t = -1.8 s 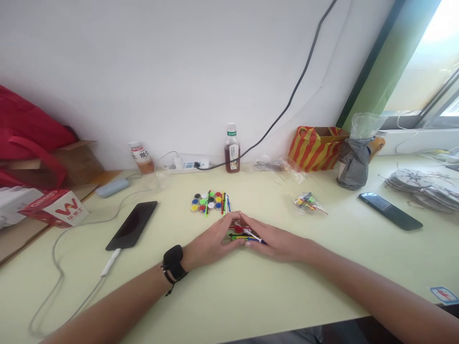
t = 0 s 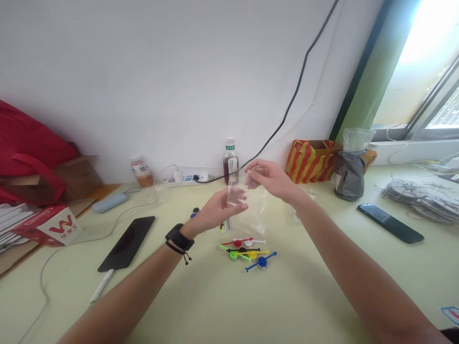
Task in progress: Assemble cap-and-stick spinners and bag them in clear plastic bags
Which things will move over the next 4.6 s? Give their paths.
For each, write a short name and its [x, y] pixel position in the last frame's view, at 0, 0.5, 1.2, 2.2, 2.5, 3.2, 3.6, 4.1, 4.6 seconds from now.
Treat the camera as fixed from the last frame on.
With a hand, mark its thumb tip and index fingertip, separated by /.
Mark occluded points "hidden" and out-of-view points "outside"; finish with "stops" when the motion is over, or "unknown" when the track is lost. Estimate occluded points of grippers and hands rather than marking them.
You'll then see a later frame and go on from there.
clear plastic bag: [248, 204] [238, 201] [237, 200] [248, 205] [243, 207] [232, 198] [230, 186] [229, 191] [210, 186]
left hand: [246, 204]/[245, 195] [237, 201]/[231, 209] [229, 198]/[229, 202] [241, 207]/[252, 196] [243, 212]/[252, 193] [219, 196]/[219, 198] [218, 192]/[218, 181] [233, 213]/[237, 175] [215, 207]/[213, 176]
right hand: [247, 170]/[247, 173] [241, 186]/[239, 185] [250, 180]/[246, 189] [236, 244]/[227, 219] [231, 238]/[218, 202] [255, 215]/[229, 195] [249, 186]/[239, 188] [235, 186]/[233, 190] [237, 239]/[235, 241]

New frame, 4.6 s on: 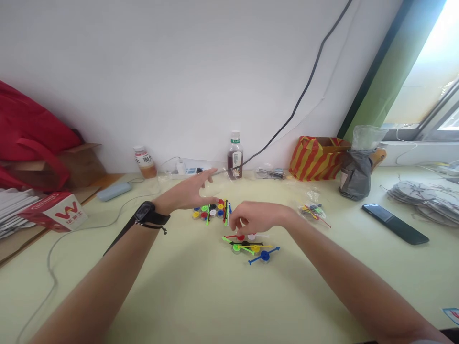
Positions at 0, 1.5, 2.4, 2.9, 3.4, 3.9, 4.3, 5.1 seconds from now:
clear plastic bag: [215, 180] [232, 187] [225, 198] [231, 193] [230, 193] [228, 192] [221, 181] [224, 178]
red spinner: [241, 237] [236, 186] [212, 200] [216, 200] [216, 203] [216, 207] [217, 187] [220, 185]
white spinner: [251, 236] [251, 236] [258, 226] [253, 176] [226, 195] [227, 198] [219, 179] [223, 180]
black spinner: [245, 244] [245, 244] [245, 244] [245, 244] [245, 244] [245, 244] [247, 243] [254, 193]
left hand: [219, 201]/[218, 170] [228, 206]/[235, 177] [222, 209]/[231, 185] [228, 208]/[235, 184] [227, 205]/[239, 185] [229, 185]/[240, 197] [223, 178]/[221, 179] [233, 187]/[230, 181]
right hand: [240, 234]/[239, 236] [249, 168]/[248, 172] [252, 215]/[253, 216] [267, 175]/[265, 174] [246, 188]/[245, 189] [253, 171]/[251, 169] [239, 245]/[241, 238] [246, 232]/[249, 237]

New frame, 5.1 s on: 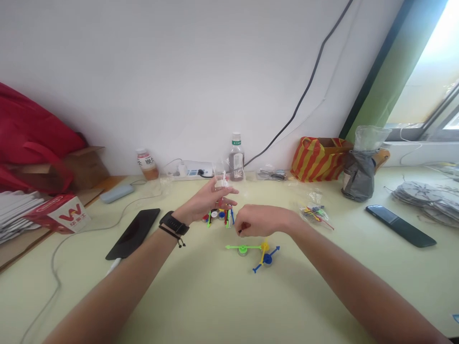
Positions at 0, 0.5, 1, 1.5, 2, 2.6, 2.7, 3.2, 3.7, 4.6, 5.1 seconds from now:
clear plastic bag: [225, 180] [235, 193] [243, 196] [247, 195] [229, 186] [239, 209] [242, 201] [243, 201] [246, 201] [249, 201] [251, 198]
red spinner: [221, 187] [229, 198] [234, 204] [232, 205] [223, 190] [234, 206] [235, 208] [237, 208] [237, 208] [238, 206] [236, 203]
white spinner: [224, 182] [232, 197] [236, 201] [237, 204] [222, 183] [234, 202] [236, 204] [237, 204] [237, 204] [240, 202] [239, 200]
black spinner: [255, 195] [259, 157] [255, 174] [254, 200] [229, 187] [240, 205] [242, 208] [242, 209] [242, 209] [244, 207] [241, 204]
green spinner: [242, 249] [242, 249] [242, 249] [242, 249] [242, 249] [237, 209] [244, 180] [249, 180] [249, 188] [253, 198] [254, 198]
left hand: [234, 189]/[231, 183] [240, 210]/[243, 198] [243, 215]/[248, 203] [243, 216]/[249, 203] [240, 194]/[238, 183] [247, 216]/[246, 213] [250, 217]/[249, 209] [250, 221]/[249, 210] [249, 220]/[249, 209] [251, 215]/[249, 210] [248, 212]/[236, 212]
right hand: [247, 234]/[251, 239] [270, 154]/[268, 154] [260, 170]/[256, 170] [259, 175]/[257, 178] [235, 232]/[233, 230] [234, 202]/[230, 207] [246, 174]/[241, 176] [249, 183]/[243, 183] [259, 182]/[245, 182] [262, 189]/[260, 191] [267, 188]/[265, 193]

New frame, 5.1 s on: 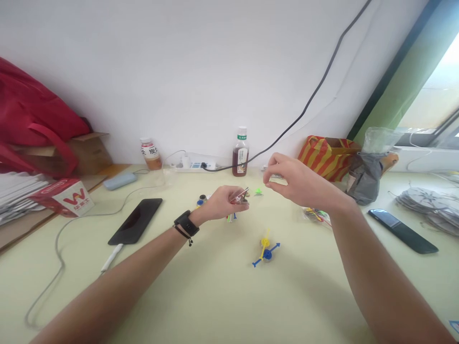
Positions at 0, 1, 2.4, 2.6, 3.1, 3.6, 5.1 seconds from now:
clear plastic bag: [254, 193] [256, 196] [244, 202] [244, 201] [251, 209] [255, 209] [257, 223]
red spinner: [238, 198] [246, 202] [239, 208] [239, 207] [245, 214] [246, 216] [249, 218]
white spinner: [242, 194] [249, 196] [239, 199] [239, 198] [246, 204] [247, 207] hidden
black spinner: [244, 199] [257, 198] [245, 205] [245, 205] [251, 211] [253, 214] hidden
green spinner: [258, 193] [262, 199] [251, 205] [251, 205] [257, 214] [259, 216] hidden
yellow spinner: [265, 242] [265, 242] [257, 257] [255, 247] [262, 180] [263, 214] [264, 228]
blue spinner: [268, 254] [268, 254] [262, 256] [263, 247] [264, 174] [262, 205] hidden
left hand: [250, 207]/[238, 206] [257, 212]/[257, 198] [258, 214]/[254, 205] [257, 214]/[252, 206] [262, 221]/[255, 219] [265, 225]/[260, 216] [266, 225]/[265, 224]
right hand: [271, 184]/[269, 189] [264, 181]/[262, 186] [267, 257]/[261, 261] [263, 249]/[261, 252] [266, 171]/[262, 169] [261, 177]/[262, 176] unknown

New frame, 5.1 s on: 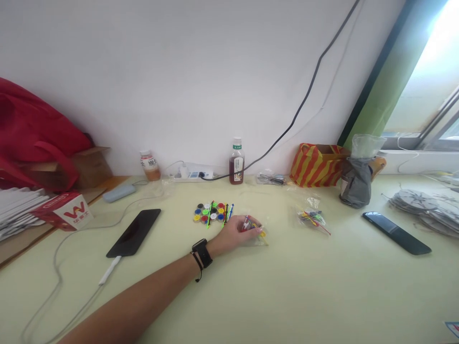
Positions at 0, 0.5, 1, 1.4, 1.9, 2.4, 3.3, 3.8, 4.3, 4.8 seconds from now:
clear plastic bag: [255, 230] [255, 231] [255, 230] [254, 222] [257, 225] [256, 225] [258, 234] [255, 242] [255, 242] [256, 231]
red spinner: [247, 226] [247, 226] [246, 228] [245, 230] [248, 234] [250, 236] [252, 240] [247, 248] [248, 247] [250, 239]
green spinner: hidden [262, 235] hidden hidden hidden hidden [262, 236] [260, 248] [260, 249] [261, 236]
yellow spinner: [262, 235] [264, 237] [263, 237] hidden hidden hidden [267, 237] [265, 249] [267, 249] [266, 238]
blue spinner: hidden hidden hidden hidden hidden hidden [262, 229] [260, 240] [259, 238] [262, 228]
left hand: [263, 232]/[262, 230] [264, 232]/[263, 231] [263, 231]/[263, 227] [266, 235]/[267, 224] [266, 242]/[265, 237] [267, 240]/[268, 224] [259, 216]/[257, 216] [261, 228]/[258, 226] [254, 227]/[253, 224] [253, 207]/[254, 208]

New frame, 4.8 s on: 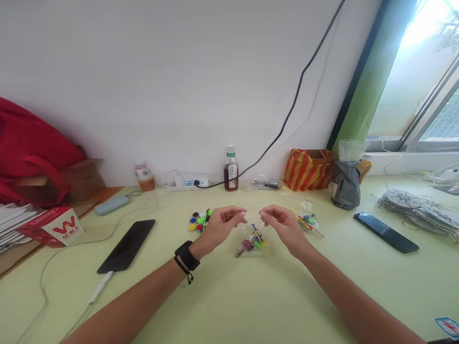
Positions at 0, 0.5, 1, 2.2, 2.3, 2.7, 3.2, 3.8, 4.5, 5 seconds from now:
clear plastic bag: [252, 238] [248, 238] [252, 239] [247, 229] [247, 229] [248, 230] [250, 242] [248, 238] [247, 246] [249, 240]
red spinner: [246, 246] [241, 245] [244, 246] [241, 234] [241, 234] [242, 235] [244, 246] [242, 243] [239, 251] [242, 245]
green spinner: [257, 243] [252, 246] [255, 246] [250, 235] [250, 235] [251, 236] [255, 247] [252, 242] [250, 252] [253, 246]
yellow spinner: [262, 244] [258, 246] [261, 245] [256, 236] [256, 236] [257, 236] [260, 244] [257, 241] [258, 251] [259, 246]
left hand: [247, 214]/[249, 215] [238, 211]/[240, 211] [243, 215]/[242, 212] [239, 213]/[240, 211] [239, 214]/[240, 212] [242, 214]/[242, 212] [250, 221]/[250, 223] [245, 219]/[244, 222] [248, 222]/[245, 225] [242, 221]/[241, 220]
right hand: [260, 214]/[260, 217] [266, 215]/[262, 216] [262, 214]/[262, 210] [266, 215]/[262, 214] [266, 215]/[262, 215] [262, 214]/[261, 213] [256, 221]/[255, 226] [260, 217]/[260, 220] [256, 222]/[255, 223] [261, 220]/[257, 217]

